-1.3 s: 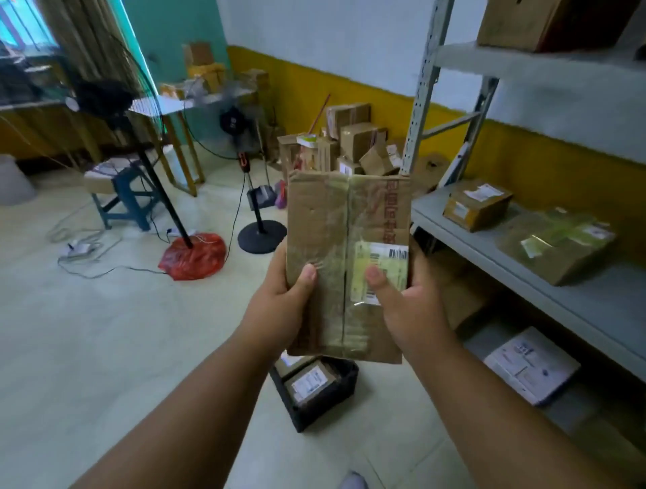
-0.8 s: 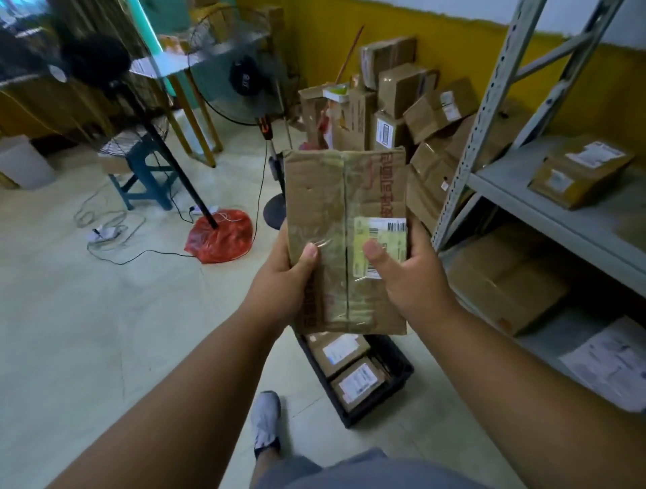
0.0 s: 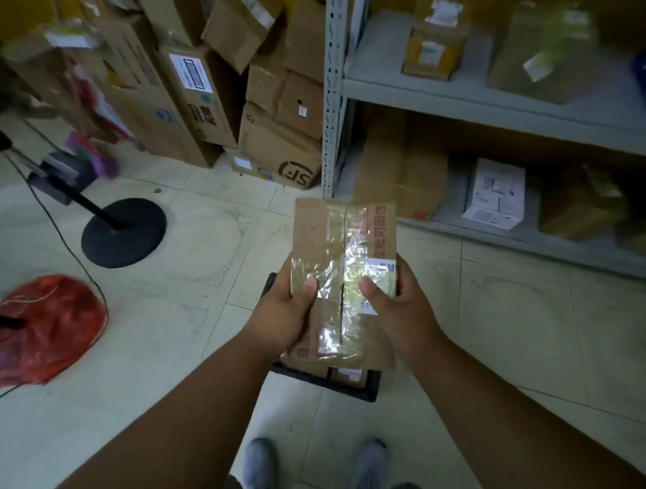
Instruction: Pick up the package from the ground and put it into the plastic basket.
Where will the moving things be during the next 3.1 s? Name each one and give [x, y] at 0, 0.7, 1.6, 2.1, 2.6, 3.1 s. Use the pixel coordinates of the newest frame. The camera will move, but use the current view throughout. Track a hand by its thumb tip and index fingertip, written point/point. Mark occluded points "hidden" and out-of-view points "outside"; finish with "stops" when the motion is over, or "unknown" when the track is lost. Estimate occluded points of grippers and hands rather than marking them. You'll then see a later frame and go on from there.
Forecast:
taped cardboard package with yellow-green label: [342, 283] [283, 325] [275, 325] [274, 320] [277, 326] [283, 327]
left hand: [314, 274]/[312, 253] [272, 316]/[269, 316] [267, 315]/[259, 318] [267, 307]/[256, 300] [264, 318]/[260, 306] [277, 326]/[276, 311]
right hand: [359, 277]/[375, 249] [298, 319]/[299, 320] [286, 320]/[291, 316] [293, 321]/[292, 322] [292, 333]/[296, 321] [284, 344]/[293, 327]

